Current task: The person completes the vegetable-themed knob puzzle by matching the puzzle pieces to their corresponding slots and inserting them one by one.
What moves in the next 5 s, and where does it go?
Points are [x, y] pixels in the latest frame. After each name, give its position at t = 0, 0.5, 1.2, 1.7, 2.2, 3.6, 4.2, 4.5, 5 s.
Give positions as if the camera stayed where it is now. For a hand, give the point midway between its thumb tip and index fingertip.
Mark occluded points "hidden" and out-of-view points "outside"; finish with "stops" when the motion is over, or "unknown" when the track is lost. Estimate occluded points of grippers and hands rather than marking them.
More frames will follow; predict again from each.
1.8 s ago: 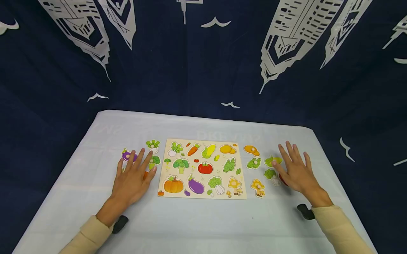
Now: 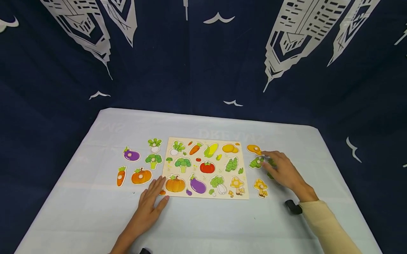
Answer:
green pea pod puzzle piece: [256, 163] [256, 163] [256, 162] [256, 162] [252, 163] [235, 165] [232, 166] stops
right hand: [266, 158] [261, 161] [262, 163] [261, 163] [259, 163] [241, 164] [235, 165] stops

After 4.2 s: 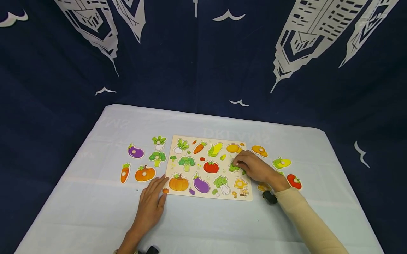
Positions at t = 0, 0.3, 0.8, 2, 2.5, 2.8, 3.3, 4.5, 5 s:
right hand: [239, 166] [239, 167] [239, 165] [254, 154] [263, 150] [267, 149] [265, 151] [264, 152] [262, 149]

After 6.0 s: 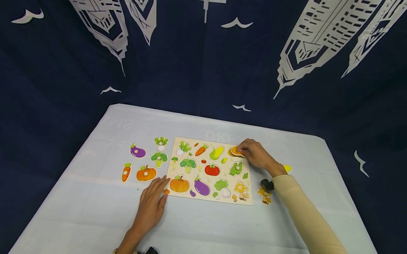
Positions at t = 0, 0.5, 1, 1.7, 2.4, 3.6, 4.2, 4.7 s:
right hand: [244, 152] [239, 153] [239, 153] [242, 151] [263, 153] [285, 170] stops

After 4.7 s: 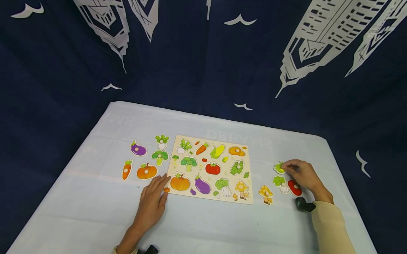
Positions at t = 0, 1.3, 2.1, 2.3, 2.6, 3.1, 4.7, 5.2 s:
yellow corn puzzle piece: [282, 168] [268, 160] [247, 154] [241, 153] [232, 153] [221, 153] [216, 151] [217, 150]
right hand: [287, 168] [272, 159] [253, 154] [246, 153] [237, 152] [227, 152] [219, 151] [228, 150]

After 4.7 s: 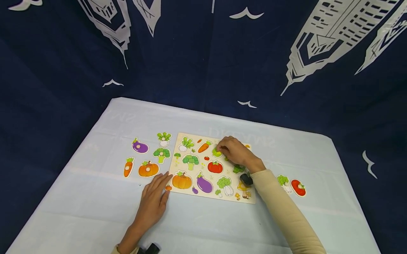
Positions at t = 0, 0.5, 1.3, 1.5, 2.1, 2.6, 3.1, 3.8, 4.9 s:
green and white cabbage puzzle piece: [284, 183] [284, 183] [284, 183] [284, 183] [284, 183] [284, 183] [284, 183] [284, 182] [275, 173]
right hand: [222, 150] [231, 148] [248, 150] [253, 153] [268, 163] [281, 180] [290, 185] [288, 187] [281, 177]

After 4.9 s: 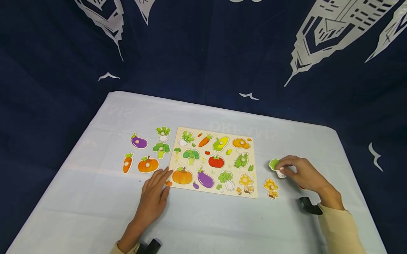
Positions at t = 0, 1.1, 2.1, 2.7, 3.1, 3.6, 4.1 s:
green and white cabbage puzzle piece: [277, 168] [252, 171] [228, 179] stops
right hand: [283, 172] [257, 175] [233, 183] [231, 184] [231, 185] [230, 183] [243, 177]

